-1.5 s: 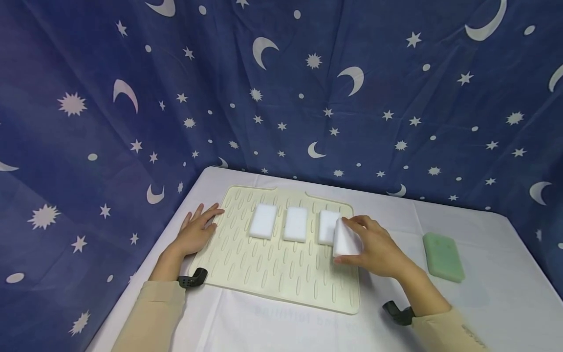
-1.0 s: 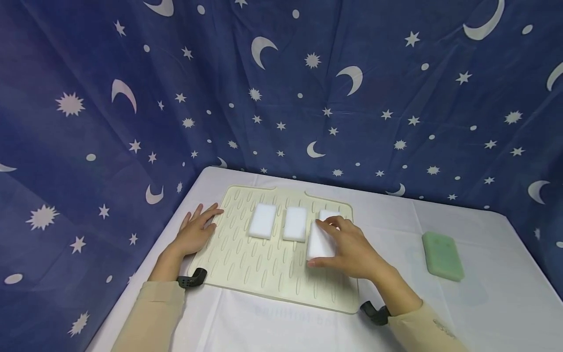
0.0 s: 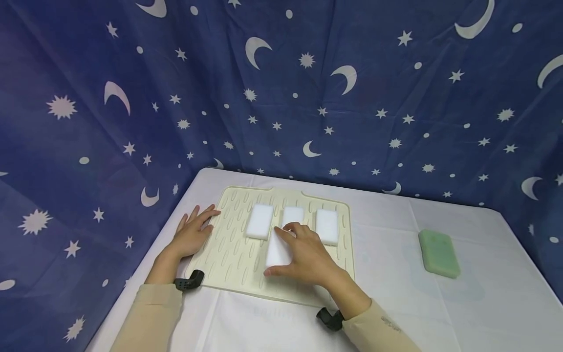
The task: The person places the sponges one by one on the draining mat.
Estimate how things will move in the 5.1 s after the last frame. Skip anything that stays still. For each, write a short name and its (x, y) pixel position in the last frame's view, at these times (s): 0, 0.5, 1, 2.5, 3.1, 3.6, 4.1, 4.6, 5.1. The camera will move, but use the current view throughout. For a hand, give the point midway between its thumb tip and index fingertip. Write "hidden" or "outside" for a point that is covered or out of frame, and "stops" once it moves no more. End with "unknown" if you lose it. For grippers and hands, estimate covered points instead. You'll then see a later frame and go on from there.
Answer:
white sponge: (278, 250) (259, 260) (251, 264) stops
right hand: (270, 250) (251, 259) (242, 261) (255, 255) (284, 245) (308, 239) (332, 239) (353, 238) (373, 238)

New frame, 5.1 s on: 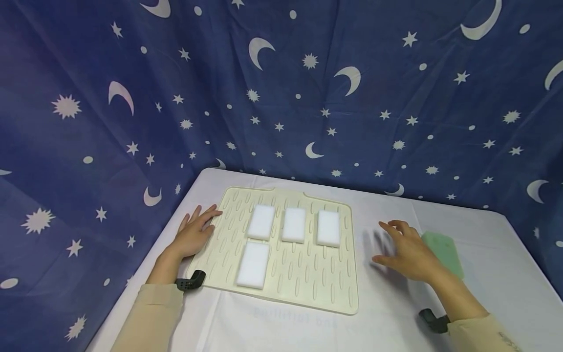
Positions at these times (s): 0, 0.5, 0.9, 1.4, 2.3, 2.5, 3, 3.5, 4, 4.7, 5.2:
green sponge: (443, 254) (443, 254) (443, 254) (443, 254) (433, 252) (433, 253) (434, 253) (429, 252) (419, 253) (403, 255) (389, 255)
right hand: (375, 240) (392, 242) (411, 246) (428, 250) (434, 253) (435, 253) (433, 251) (427, 250) (416, 250) (400, 250) (389, 251)

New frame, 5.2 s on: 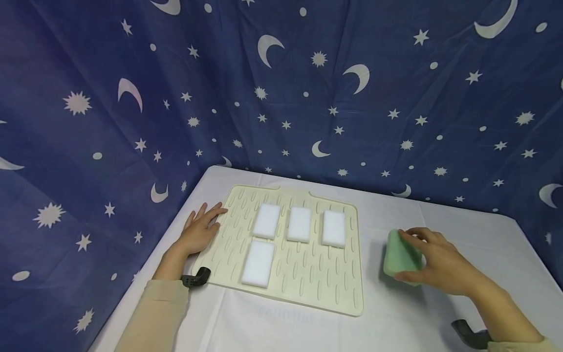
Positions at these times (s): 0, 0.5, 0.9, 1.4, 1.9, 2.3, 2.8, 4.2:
green sponge: (402, 258) (386, 260) (371, 264) (352, 265) (331, 268) (318, 267) (302, 268) (299, 271)
right hand: (396, 253) (377, 257) (364, 263) (344, 266) (323, 268) (310, 269) (294, 270) (295, 269)

